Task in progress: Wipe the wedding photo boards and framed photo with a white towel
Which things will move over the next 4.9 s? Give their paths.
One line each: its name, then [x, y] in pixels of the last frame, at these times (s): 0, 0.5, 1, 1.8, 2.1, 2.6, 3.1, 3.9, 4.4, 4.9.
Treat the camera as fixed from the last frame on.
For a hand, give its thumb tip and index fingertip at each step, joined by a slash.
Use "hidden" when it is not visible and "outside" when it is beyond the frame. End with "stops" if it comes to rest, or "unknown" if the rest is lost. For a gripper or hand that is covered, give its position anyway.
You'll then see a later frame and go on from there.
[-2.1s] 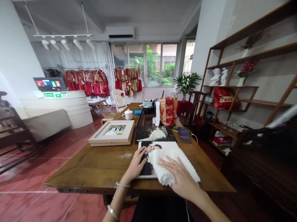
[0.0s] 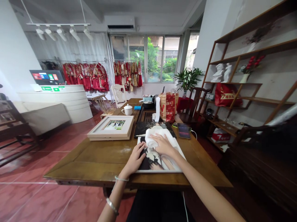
white towel: [160, 138] [164, 154] [164, 140] [167, 161] [165, 139] [173, 170] [174, 142] [177, 158] [166, 140] [170, 158]
right hand: [156, 149]/[148, 138] [163, 172]/[149, 154] [158, 151]/[153, 140] [171, 179]/[153, 159] [158, 147]/[154, 137] [178, 189]/[157, 168] [171, 152]/[162, 141] [181, 176]/[162, 157] [162, 148]/[157, 138] [174, 177]/[155, 158]

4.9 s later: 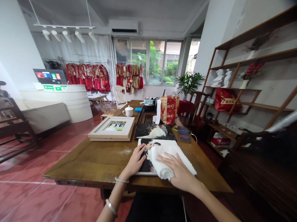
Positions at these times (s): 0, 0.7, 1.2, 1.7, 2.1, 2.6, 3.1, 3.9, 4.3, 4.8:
white towel: [170, 161] [166, 156] [169, 149] [159, 164] [169, 159] [153, 140] [173, 143] [171, 152] [169, 142] [170, 158]
left hand: [145, 156]/[148, 146] [145, 156]/[148, 146] [145, 156]/[147, 146] [141, 148]/[144, 145] [145, 153]/[147, 147] [146, 156]/[147, 148] [146, 155]/[148, 147] [146, 155]/[148, 146] [145, 154]/[148, 145] [149, 158]/[150, 147]
right hand: [175, 180]/[156, 160] [168, 174]/[152, 155] [166, 161]/[156, 148] [154, 184]/[142, 161] [167, 172]/[156, 155] [146, 148]/[143, 138] [167, 148]/[163, 139] [169, 164]/[159, 150] [163, 149]/[159, 139] [173, 175]/[157, 157]

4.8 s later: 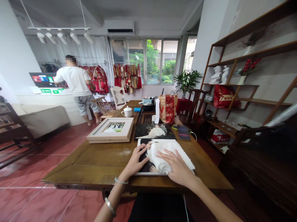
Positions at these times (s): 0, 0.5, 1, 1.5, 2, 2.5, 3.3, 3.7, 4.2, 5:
white towel: [169, 157] [167, 143] [172, 161] [169, 139] [176, 164] [166, 140] [171, 157] [166, 145] [167, 169] [151, 139]
right hand: [173, 175]/[156, 156] [159, 153]/[155, 142] [175, 178]/[158, 160] [165, 147]/[158, 137] [180, 186]/[160, 163] [160, 148]/[156, 138] [171, 173]/[156, 155] [160, 155]/[155, 143] [171, 193]/[150, 169] [145, 147]/[142, 138]

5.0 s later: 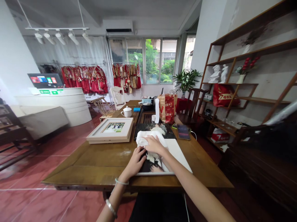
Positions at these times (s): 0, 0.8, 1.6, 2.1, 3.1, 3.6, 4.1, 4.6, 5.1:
white towel: [151, 139] [163, 157] [167, 144] [174, 157] [174, 148] [173, 149] [173, 150] [172, 147] [173, 147]
right hand: [145, 147]/[142, 138] [160, 175]/[148, 156] [153, 151]/[154, 141] [165, 171]/[159, 155] [166, 158]/[162, 145] [164, 162]/[160, 148] [167, 161]/[162, 145] [169, 159]/[162, 145] [168, 159]/[162, 144]

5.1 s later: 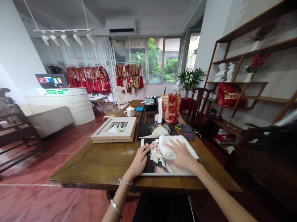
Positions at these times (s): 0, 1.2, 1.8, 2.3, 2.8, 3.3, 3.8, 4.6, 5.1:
white towel: [177, 147] [170, 147] [181, 151] [173, 168] [165, 141] [176, 142] [171, 170] [169, 157] [181, 146]
right hand: [172, 159]/[165, 144] [162, 159]/[157, 146] [175, 159]/[169, 147] [177, 190]/[158, 169] [156, 148]/[155, 141] [169, 147]/[167, 139] [174, 193]/[155, 170] [168, 175]/[155, 156] [173, 154]/[168, 144]

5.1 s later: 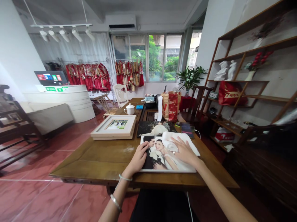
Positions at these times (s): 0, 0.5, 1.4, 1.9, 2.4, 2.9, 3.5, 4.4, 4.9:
white towel: [180, 144] [169, 163] [181, 152] [176, 145] [173, 150] [172, 144] [173, 165] [171, 169] [168, 138]
right hand: [172, 151]/[167, 141] [171, 183]/[154, 161] [180, 167]/[167, 151] [170, 157]/[164, 144] [171, 165]/[159, 148] [167, 155]/[160, 142] [158, 188]/[155, 163] [159, 189]/[155, 171] [155, 139]/[159, 136]

